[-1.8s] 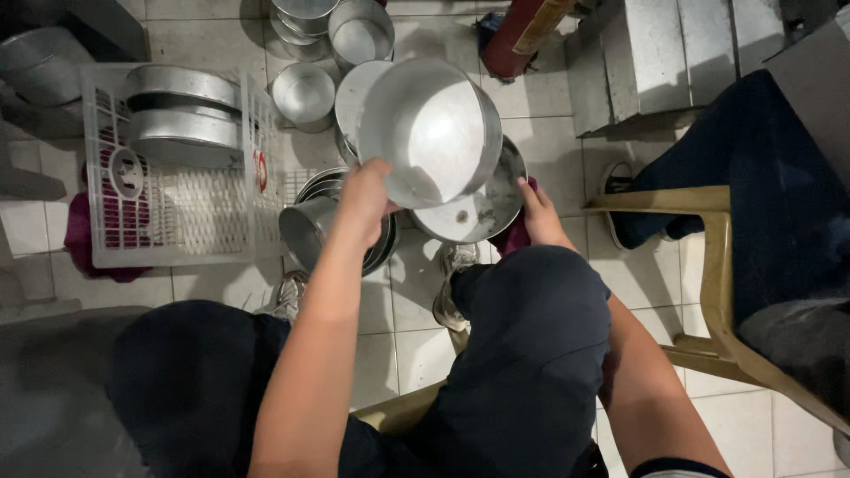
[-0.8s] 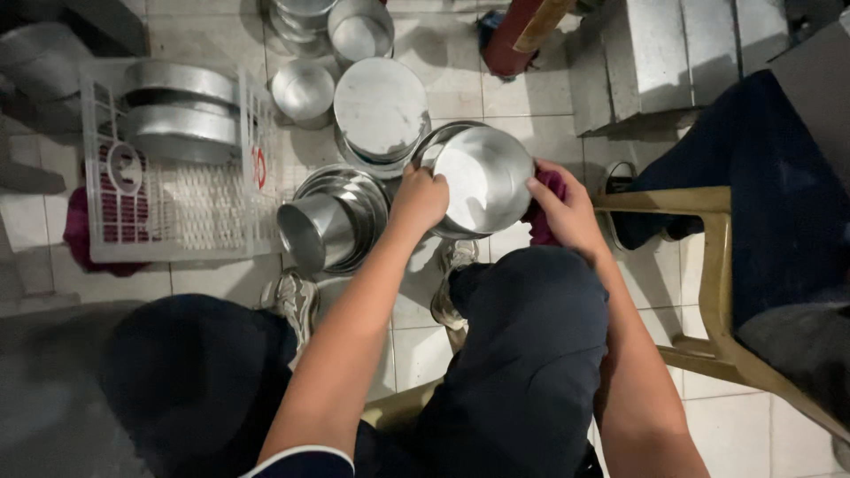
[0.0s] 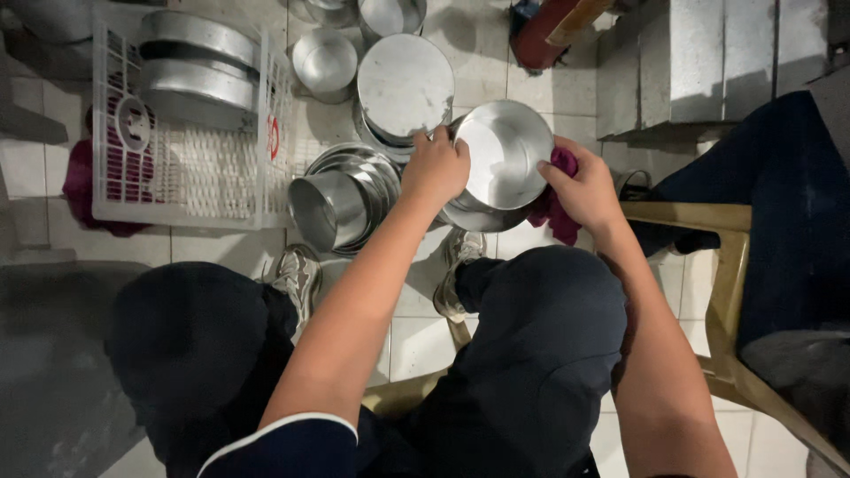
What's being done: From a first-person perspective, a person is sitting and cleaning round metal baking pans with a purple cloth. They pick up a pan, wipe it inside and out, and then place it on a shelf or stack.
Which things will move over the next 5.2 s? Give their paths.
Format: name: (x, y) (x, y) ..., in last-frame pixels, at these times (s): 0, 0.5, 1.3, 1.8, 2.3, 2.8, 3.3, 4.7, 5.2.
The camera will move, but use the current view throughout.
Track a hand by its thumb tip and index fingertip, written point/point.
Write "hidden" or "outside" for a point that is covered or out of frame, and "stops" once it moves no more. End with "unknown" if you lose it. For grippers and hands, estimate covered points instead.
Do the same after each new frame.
small deep round metal pan: (503, 155) (451, 177) stops
purple cloth: (558, 195) (646, 143) (343, 165) (374, 170) (367, 191) (373, 197) (359, 210) (375, 129) (366, 138)
left hand: (461, 148)/(445, 144) (448, 137)/(409, 96) (325, 179)/(292, 152) (365, 187)/(354, 150) (355, 215)/(355, 181) (321, 158)/(317, 141) (290, 124)/(277, 98) (272, 120)/(280, 123) (268, 122)/(254, 86)
right hand: (541, 173)/(547, 146) (677, 125)/(673, 72) (425, 74)/(325, 98) (473, 164)/(426, 156) (393, 151)/(380, 161) (411, 131)/(385, 157) (410, 225)/(397, 212) (472, 125)/(463, 156) (456, 106)/(440, 132)

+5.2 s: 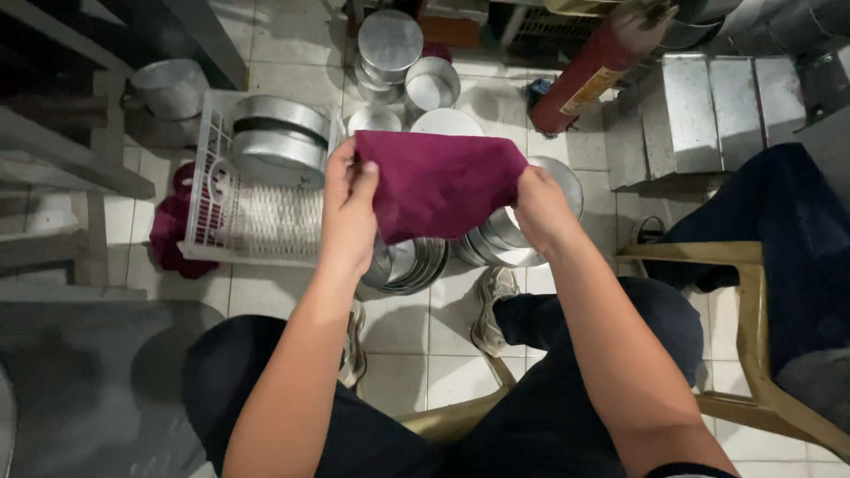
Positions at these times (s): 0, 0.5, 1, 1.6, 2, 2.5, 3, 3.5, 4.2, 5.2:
purple cloth: (438, 182) (446, 192) (441, 174) (444, 171) (450, 173) (444, 171) (457, 172) (551, 145) (519, 128) (580, 281)
wide round metal baking pan: (279, 157) (279, 157) (279, 157) (279, 157) (279, 157) (279, 157) (279, 157) (279, 157) (270, 150) (448, 313)
left hand: (372, 170)/(361, 145) (416, 187)/(385, 144) (402, 179)/(392, 143) (388, 175)/(381, 142) (398, 186)/(398, 160) (413, 179)/(415, 166) (511, 269)/(512, 241) (339, 143)/(321, 137) (280, 137)/(281, 161) (366, 327)/(384, 335)
right hand: (506, 157)/(492, 178) (511, 159)/(484, 160) (509, 161)/(527, 115) (502, 161)/(514, 134) (498, 171)/(514, 133) (509, 165)/(524, 156) (454, 188)/(430, 197) (493, 159)/(458, 167) (486, 78)/(427, 92) (543, 295)/(549, 238)

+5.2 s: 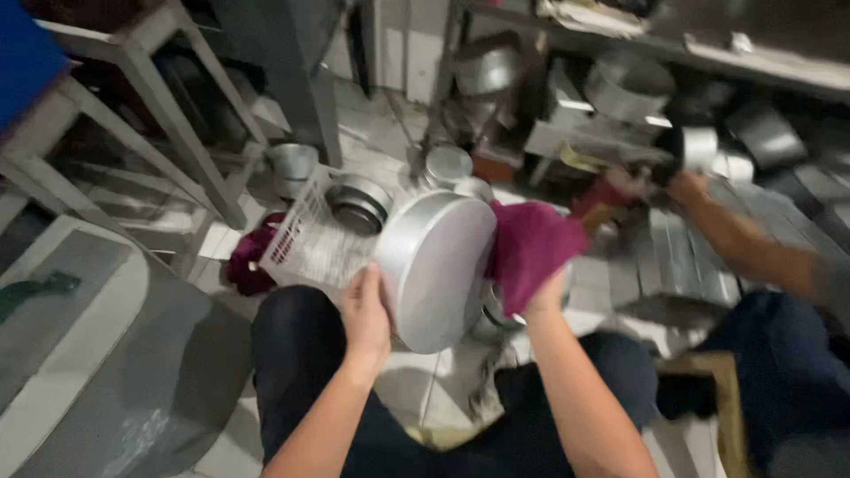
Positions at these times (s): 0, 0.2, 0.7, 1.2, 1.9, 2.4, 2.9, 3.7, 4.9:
purple cloth: (533, 247) (484, 239) (417, 268) (401, 294) (393, 281) (471, 297) (455, 276) (443, 253) (476, 301)
wide round metal baking pan: (436, 271) (435, 271) (407, 328) (399, 331) (401, 317) (407, 277) (421, 304) (409, 268) (391, 268)
left hand: (372, 275)/(384, 285) (385, 285)/(400, 295) (375, 306)/(398, 312) (380, 324)/(392, 332) (380, 302)/(380, 325) (327, 285)/(345, 283) (389, 299)/(379, 321) (337, 283)/(359, 275) (318, 286)/(342, 277)
right hand: (505, 251)/(513, 219) (459, 276)/(484, 248) (392, 332)/(402, 291) (388, 354)/(379, 316) (386, 336)/(377, 300) (476, 252)/(461, 259) (452, 275)/(456, 289) (401, 307)/(406, 281) (465, 261)/(437, 253)

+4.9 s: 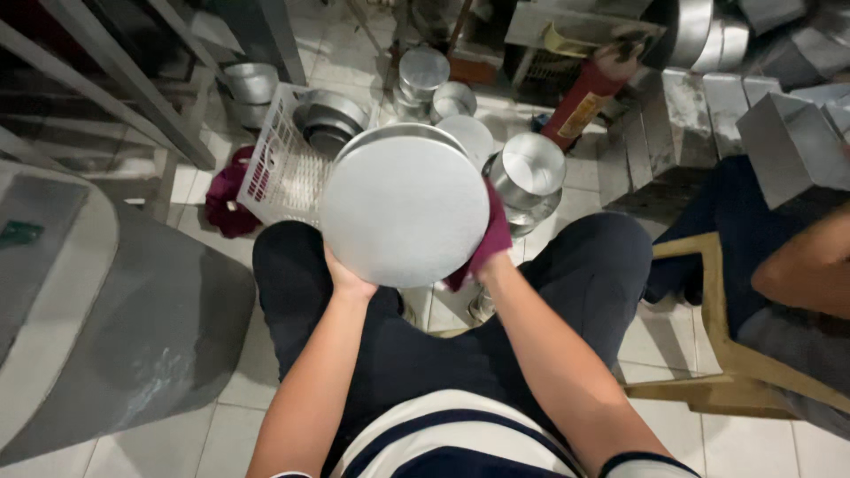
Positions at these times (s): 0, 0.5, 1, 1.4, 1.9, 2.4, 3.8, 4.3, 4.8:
purple cloth: (490, 236) (480, 228) (484, 228) (434, 253) (469, 202) (501, 190) (437, 197) (467, 186) (462, 190)
wide round metal baking pan: (405, 206) (395, 181) (451, 187) (429, 197) (413, 188) (414, 193) (417, 168) (440, 179) (446, 180)
left hand: (333, 224)/(356, 216) (339, 219)/(367, 207) (383, 226)/(388, 231) (394, 236)/(360, 222) (388, 238)/(348, 209) (388, 239)/(350, 210) (365, 218)/(346, 161) (393, 212)/(372, 153) (424, 237)/(402, 186)
right hand: (480, 195)/(451, 191) (478, 207)/(450, 211) (487, 209)/(480, 231) (413, 269)/(423, 270) (535, 190)/(503, 191) (528, 202)/(520, 192) (431, 248)/(433, 234) (442, 238)/(447, 214) (487, 152)/(483, 181)

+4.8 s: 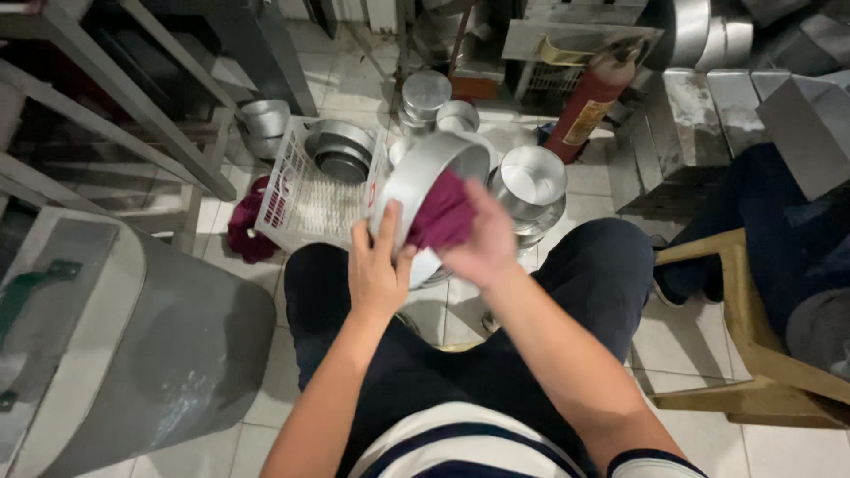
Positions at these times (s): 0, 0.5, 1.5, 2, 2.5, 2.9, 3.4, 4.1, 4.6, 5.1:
purple cloth: (442, 212) (424, 247) (480, 218) (470, 203) (479, 185) (522, 87) (448, 165) (516, 160) (547, 186) (502, 122)
wide round metal baking pan: (433, 202) (450, 188) (420, 195) (418, 191) (409, 107) (395, 103) (448, 113) (475, 228) (473, 166) (457, 158)
left hand: (415, 258)/(391, 211) (402, 245)/(389, 201) (358, 214)/(343, 174) (368, 220)/(346, 182) (372, 125)/(349, 100) (358, 127)/(334, 148) (398, 151)/(429, 162) (418, 193)/(431, 210) (392, 151)/(411, 170) (412, 162)/(405, 191)
right hand: (465, 174)/(461, 203) (423, 261)/(425, 271) (473, 270)/(459, 241) (470, 264)/(455, 231) (500, 158)/(485, 164) (561, 90)/(557, 74) (442, 212)/(442, 195) (573, 146)/(554, 161) (554, 144)/(554, 151) (507, 128)/(510, 125)

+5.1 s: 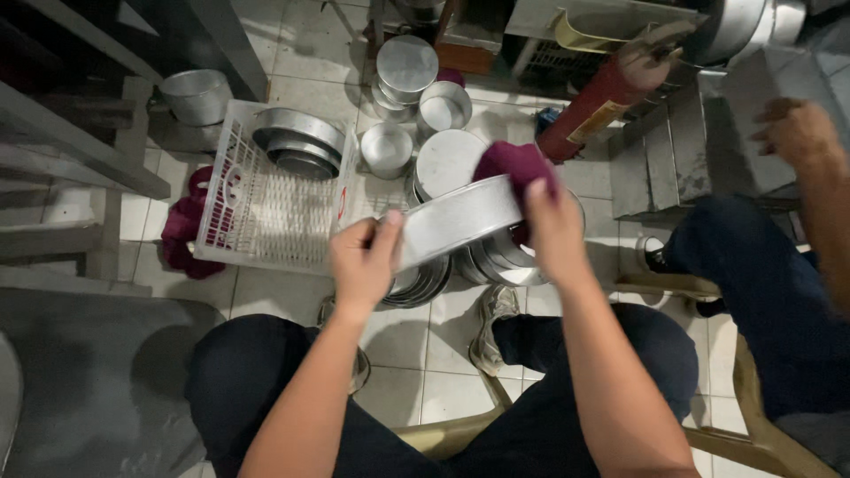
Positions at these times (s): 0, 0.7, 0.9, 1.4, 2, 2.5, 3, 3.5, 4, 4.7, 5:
purple cloth: (518, 173) (446, 199) (482, 186) (497, 175) (501, 170) (480, 178) (459, 185) (447, 182) (466, 161) (495, 179) (427, 215)
wide round metal baking pan: (456, 220) (414, 225) (436, 222) (439, 220) (439, 215) (433, 221) (421, 227) (412, 215) (408, 185) (442, 220) (427, 190)
left hand: (394, 223)/(386, 261) (386, 214)/(386, 258) (385, 216)/(384, 264) (378, 219)/(376, 267) (377, 219)/(377, 266) (374, 222)/(376, 267) (373, 220)/(373, 267) (348, 211)/(367, 242) (317, 198)/(353, 205) (363, 207)/(382, 226) (335, 206)/(371, 215)
right hand: (527, 190)/(526, 173) (426, 267)/(438, 257) (491, 211)/(485, 194) (505, 196)/(498, 177) (509, 190)/(508, 181) (493, 213)/(479, 188) (469, 235)/(454, 206) (442, 263)/(428, 220) (439, 243)/(439, 203) (457, 229)/(472, 181) (403, 296)/(389, 248)

